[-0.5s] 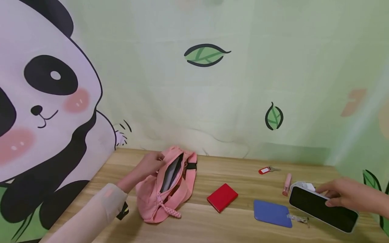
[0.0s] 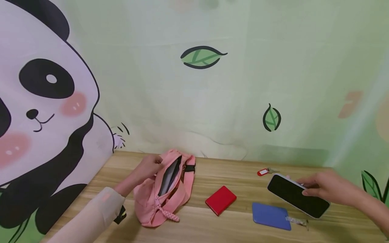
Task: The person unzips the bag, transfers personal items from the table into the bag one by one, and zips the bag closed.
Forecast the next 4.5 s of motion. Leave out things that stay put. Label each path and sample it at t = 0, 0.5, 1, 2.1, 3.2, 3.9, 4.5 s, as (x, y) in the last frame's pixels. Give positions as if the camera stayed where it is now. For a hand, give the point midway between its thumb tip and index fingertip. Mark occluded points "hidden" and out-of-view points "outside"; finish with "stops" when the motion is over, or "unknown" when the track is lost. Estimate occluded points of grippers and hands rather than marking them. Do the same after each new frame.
smartphone in a pale case: (298, 196) (273, 184) (243, 180) (197, 174) (180, 181) (176, 181) (176, 180)
right hand: (288, 184) (268, 176) (241, 171) (200, 165) (184, 171) (178, 164) (178, 180)

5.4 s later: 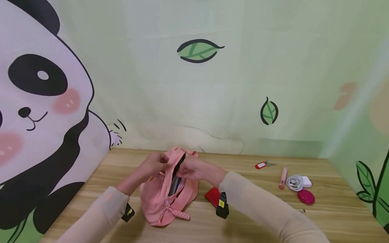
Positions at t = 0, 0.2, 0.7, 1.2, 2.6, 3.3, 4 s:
blue ID badge holder with clip: (258, 210) (258, 210) (258, 210) (258, 210) (263, 206) (265, 201) (252, 189)
right hand: (179, 164) (183, 162) (218, 162) (249, 192) (264, 206) (266, 201) (248, 188)

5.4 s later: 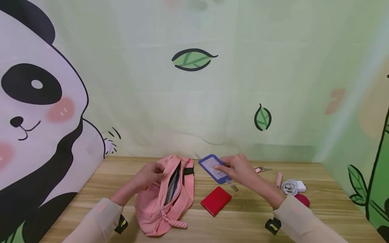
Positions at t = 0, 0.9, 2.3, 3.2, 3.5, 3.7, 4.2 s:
blue ID badge holder with clip: (215, 169) (206, 165) (188, 165) (175, 176) (174, 179) stops
right hand: (216, 166) (203, 161) (193, 160) (179, 168) stops

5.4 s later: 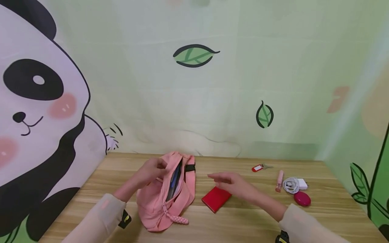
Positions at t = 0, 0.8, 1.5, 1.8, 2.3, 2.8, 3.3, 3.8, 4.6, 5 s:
red card wallet: (216, 198) (216, 198) (214, 202) (213, 202) (211, 200) (218, 209) (220, 210) (212, 197) (206, 178) (202, 178)
right hand: (208, 174) (212, 195) (210, 196) (213, 196) (215, 195) (221, 201) (222, 205) (215, 195) (202, 172) (197, 172)

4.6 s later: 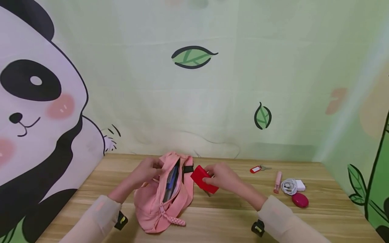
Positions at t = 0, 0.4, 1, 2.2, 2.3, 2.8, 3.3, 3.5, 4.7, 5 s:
red card wallet: (204, 180) (200, 180) (190, 175) (178, 171) (178, 171) (172, 173) (172, 174) (171, 176) hidden hidden
left hand: (166, 166) (166, 166) (165, 166) (162, 165) (162, 165) (163, 166) (164, 166) (166, 166) (161, 186) (164, 194)
right hand: (200, 174) (195, 173) (189, 167) (179, 162) (179, 162) (174, 166) (176, 172) (174, 171) (173, 222) (180, 212)

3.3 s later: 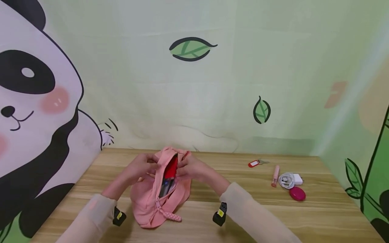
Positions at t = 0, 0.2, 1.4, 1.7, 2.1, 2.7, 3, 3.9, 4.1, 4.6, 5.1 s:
left hand: (162, 161) (164, 161) (159, 181) (163, 188) (163, 188) (168, 178) (169, 178) (178, 165) (178, 168) stops
right hand: (174, 167) (173, 166) (172, 216) (178, 206) (189, 180) (183, 180) (189, 170) (199, 162) (200, 156) (195, 152) (197, 154)

